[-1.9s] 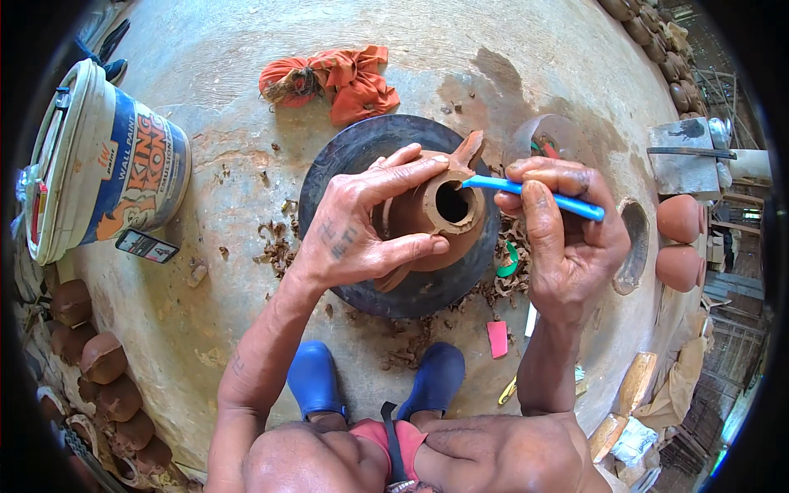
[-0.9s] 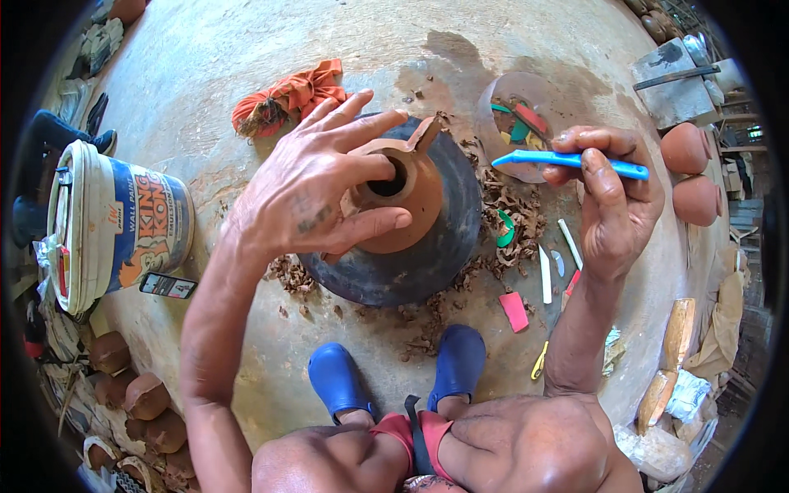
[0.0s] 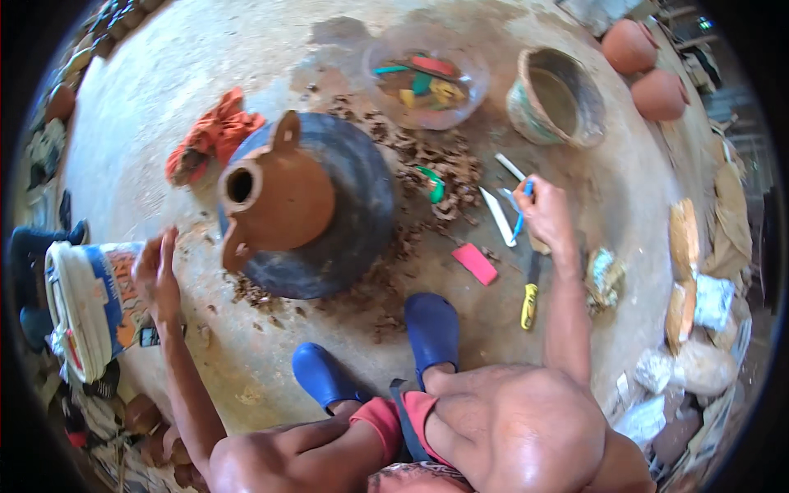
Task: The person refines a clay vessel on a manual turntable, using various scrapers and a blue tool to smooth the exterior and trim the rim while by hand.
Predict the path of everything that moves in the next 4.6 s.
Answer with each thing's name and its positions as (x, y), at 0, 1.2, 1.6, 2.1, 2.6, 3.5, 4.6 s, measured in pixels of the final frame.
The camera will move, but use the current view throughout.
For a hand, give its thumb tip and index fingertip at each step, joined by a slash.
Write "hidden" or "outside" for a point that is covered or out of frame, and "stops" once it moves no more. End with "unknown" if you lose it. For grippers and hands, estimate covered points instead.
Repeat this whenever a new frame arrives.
blue carving tool: (523, 210) (522, 256) stops
two-handled clay vessel: (279, 197) (283, 198) (282, 206) (283, 212) (295, 208) (301, 179) (288, 190)
small translucent plastic scraper: (508, 197) (508, 197) (508, 197) (518, 202) (461, 210) (239, 253) (276, 296)
left hand: (171, 237)/(173, 232) (278, 283)/(279, 303) (307, 292)/(315, 313) (327, 296)/(333, 317) (321, 300)/(319, 325) (326, 264)/(222, 217) (340, 253)/(219, 229)
right hand: (518, 192)/(523, 194) (521, 210)/(511, 196) (525, 202)/(512, 184) (526, 201)/(524, 195) (434, 90)/(426, 89) (301, 231)/(274, 222) (343, 272)/(310, 262)

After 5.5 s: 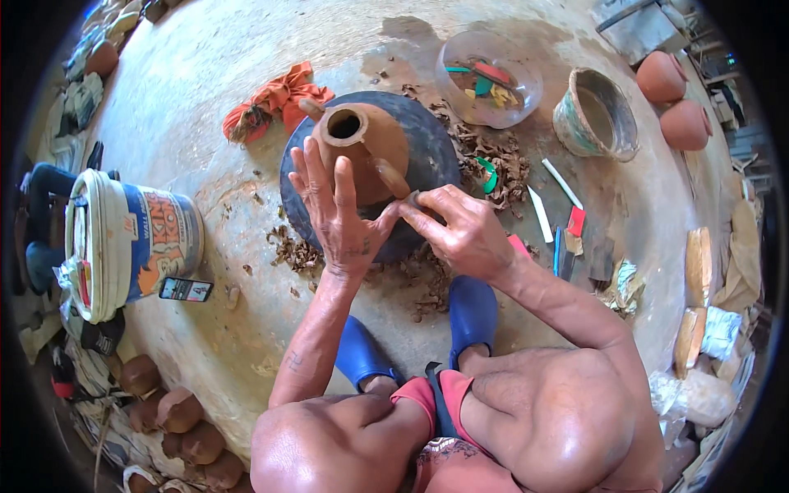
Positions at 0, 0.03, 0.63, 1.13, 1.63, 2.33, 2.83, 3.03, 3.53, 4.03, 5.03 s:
two-handled clay vessel: (362, 150) (357, 149) (380, 150) (372, 150) (367, 151) (369, 151) (358, 148) (355, 153) (355, 153) (343, 161) (337, 166)
small translucent plastic scraper: (412, 200) (406, 203) (409, 197) (386, 192) (397, 189) (389, 193) (399, 184) (405, 170) (407, 129) (432, 160) (420, 189)
left hand: (407, 199)/(344, 153) (404, 200)/(357, 158) (353, 221)/(366, 168) (375, 216)/(390, 158) (380, 208)/(388, 164) (391, 190)/(393, 146) (387, 201)/(392, 162) (389, 182)/(392, 162) (364, 267)/(355, 271) (360, 284)/(352, 260) (332, 254)/(317, 255)
right hand: (425, 228)/(410, 206) (429, 231)/(415, 211) (417, 196)/(414, 195) (387, 201)/(384, 198) (402, 207)/(401, 203) (394, 199)/(392, 197) (403, 201)/(396, 190) (410, 191)/(407, 178) (439, 128)/(426, 110) (442, 169)/(432, 159) (428, 177)/(417, 170)

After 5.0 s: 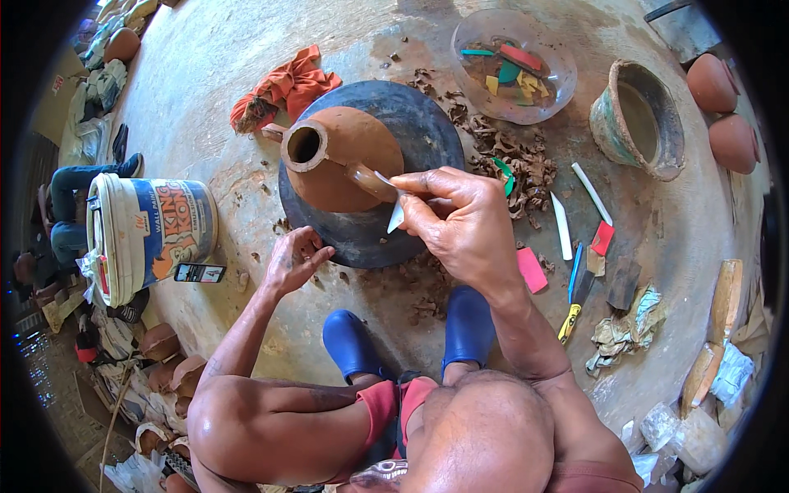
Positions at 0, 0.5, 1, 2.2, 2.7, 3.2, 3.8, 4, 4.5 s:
small translucent plastic scraper: (396, 210) (398, 188) (410, 161) (419, 166) (419, 143) (371, 135) (362, 135) (360, 128) (375, 118)
left hand: (332, 251)/(317, 251) (345, 259)/(334, 261) (360, 264)/(352, 265) (365, 267)/(363, 268) (371, 270)/(370, 267) (258, 161)/(261, 159) (342, 123)/(335, 110) (341, 119)/(333, 113) (317, 49)/(302, 21)
right hand: (409, 194)/(397, 184) (409, 176)/(406, 173) (416, 157)/(415, 147) (434, 165)/(426, 157) (428, 136)/(426, 128) (372, 119)/(373, 118) (361, 110)/(359, 119) (359, 106)/(357, 118) (384, 80)/(382, 83)

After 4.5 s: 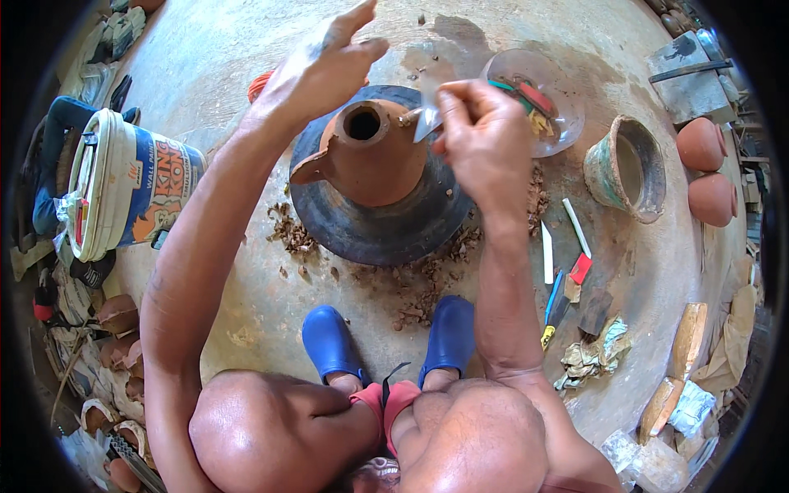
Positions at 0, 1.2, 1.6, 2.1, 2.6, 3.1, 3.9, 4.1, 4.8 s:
small translucent plastic scraper: (427, 120) (402, 130) (416, 105) (366, 171) (354, 183) (379, 233) (411, 229) (406, 255) (396, 199)
left hand: (385, 44)/(370, 14) (284, 110)/(281, 101) (300, 181)/(293, 172) (319, 226)/(307, 211) (390, 237)/(321, 150) (414, 227)/(322, 150) (419, 222)/(350, 152) (404, 248)/(400, 220) (350, 277)/(355, 252)
right hand: (446, 89)/(440, 91) (405, 116)/(407, 119) (425, 94)/(417, 99) (396, 180)/(385, 159) (379, 197)/(366, 176) (404, 238)/(394, 224) (436, 246)/(416, 226) (431, 260)/(411, 248) (406, 203)/(405, 199)

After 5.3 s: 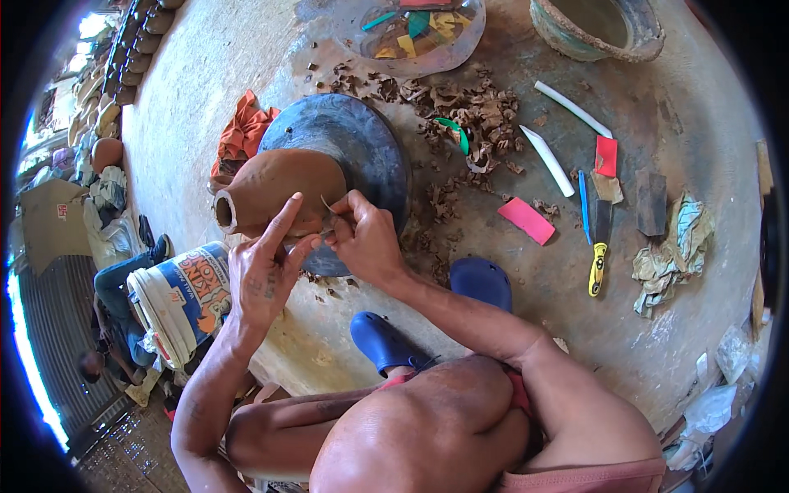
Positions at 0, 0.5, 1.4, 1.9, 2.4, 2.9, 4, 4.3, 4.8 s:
small translucent plastic scraper: (328, 213) (327, 230) (347, 208) (319, 221) (292, 255) (293, 200) (359, 220) (386, 247) (351, 194)
left hand: (316, 242)/(296, 194) (317, 244)/(300, 195) (314, 252)/(289, 199) (315, 251)/(287, 197) (289, 253)/(296, 224) (436, 245)/(422, 252) (308, 255)/(358, 210) (396, 250)/(393, 233) (352, 258)/(323, 233)
right hand: (338, 217)/(336, 215) (340, 238)/(334, 236) (356, 205)/(355, 204) (334, 226)/(325, 223) (314, 248)/(302, 238) (325, 186)/(294, 184) (389, 227)/(365, 217) (395, 243)/(384, 238) (361, 193)/(355, 186)

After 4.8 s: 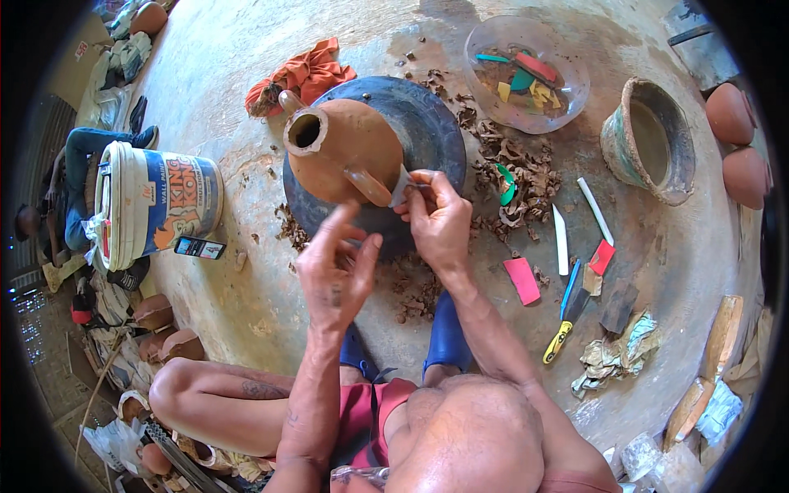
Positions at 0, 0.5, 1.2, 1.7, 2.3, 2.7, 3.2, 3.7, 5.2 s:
small translucent plastic scraper: (401, 186) (385, 212) (347, 173) (392, 204) (412, 259) (393, 195) (403, 188) (446, 207) (436, 223)
left hand: (376, 243)/(362, 206) (378, 218)/(359, 169) (427, 264)/(438, 238) (316, 223)/(389, 190) (407, 252)/(407, 231) (391, 244)/(387, 236) (405, 245)/(402, 236) (423, 246)/(423, 229) (439, 237)/(438, 208)
right hand: (411, 189)/(408, 181) (396, 211)/(388, 200) (386, 171)/(359, 161) (412, 232)/(394, 202) (422, 248)/(420, 247) (406, 188)/(407, 186) (408, 186)/(414, 185) (458, 206)/(453, 197) (444, 224)/(435, 215)

